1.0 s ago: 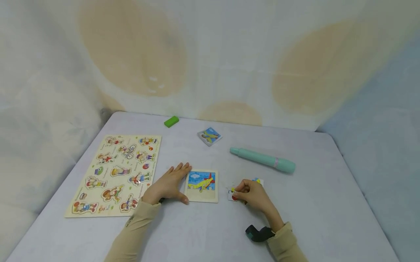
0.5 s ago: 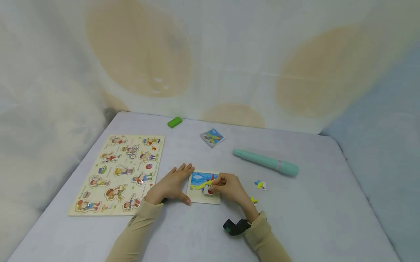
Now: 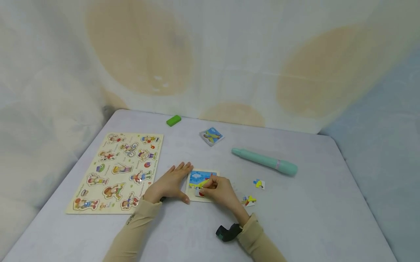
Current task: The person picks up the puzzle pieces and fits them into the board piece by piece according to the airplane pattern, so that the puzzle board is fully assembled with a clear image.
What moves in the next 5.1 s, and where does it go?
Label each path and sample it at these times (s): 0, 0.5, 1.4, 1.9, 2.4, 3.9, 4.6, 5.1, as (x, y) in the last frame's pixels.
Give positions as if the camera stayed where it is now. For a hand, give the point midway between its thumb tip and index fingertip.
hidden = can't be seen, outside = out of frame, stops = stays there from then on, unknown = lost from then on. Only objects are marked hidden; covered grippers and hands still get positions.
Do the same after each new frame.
yellow, red and blue puzzle piece: (249, 201) (249, 201) (249, 201) (249, 201) (249, 201) (239, 189) (205, 189) (203, 192)
right hand: (204, 190) (198, 192) (195, 193) (214, 185) (250, 187) (245, 187) (210, 187) (206, 192)

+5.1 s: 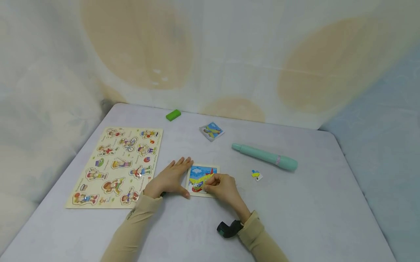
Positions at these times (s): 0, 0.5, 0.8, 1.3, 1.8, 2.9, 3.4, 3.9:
white puzzle piece with yellow and blue: (257, 175) (257, 175) (257, 175) (257, 175) (256, 175) (246, 180) (241, 182) (225, 184)
right hand: (206, 187) (205, 186) (206, 185) (216, 177) (254, 174) (244, 174) (240, 175) (225, 177)

